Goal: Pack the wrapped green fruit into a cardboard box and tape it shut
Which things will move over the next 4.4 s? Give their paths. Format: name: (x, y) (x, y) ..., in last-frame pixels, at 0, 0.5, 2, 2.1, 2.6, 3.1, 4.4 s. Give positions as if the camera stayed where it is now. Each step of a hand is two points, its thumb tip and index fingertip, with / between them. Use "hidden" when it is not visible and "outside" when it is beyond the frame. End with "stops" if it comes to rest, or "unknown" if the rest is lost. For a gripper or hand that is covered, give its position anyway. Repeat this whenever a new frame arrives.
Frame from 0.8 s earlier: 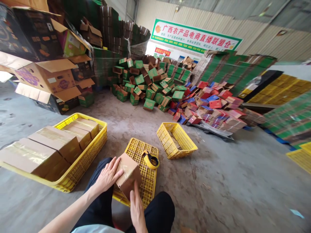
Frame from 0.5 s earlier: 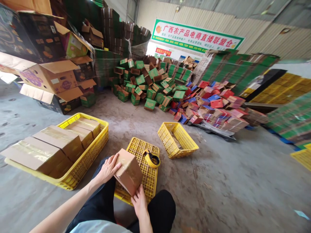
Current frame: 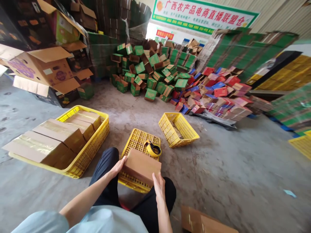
left hand: (127, 156)/(129, 157) (133, 171)/(133, 161) (127, 171)/(131, 163) (128, 171)/(131, 162) (140, 176)/(142, 163) (141, 180)/(144, 168) (133, 169)/(136, 162)
right hand: (154, 172)/(159, 172) (144, 177)/(152, 172) (132, 166)/(135, 159) (137, 168)/(141, 161) (150, 171)/(156, 166) (144, 182)/(152, 175) (132, 174)/(135, 165)

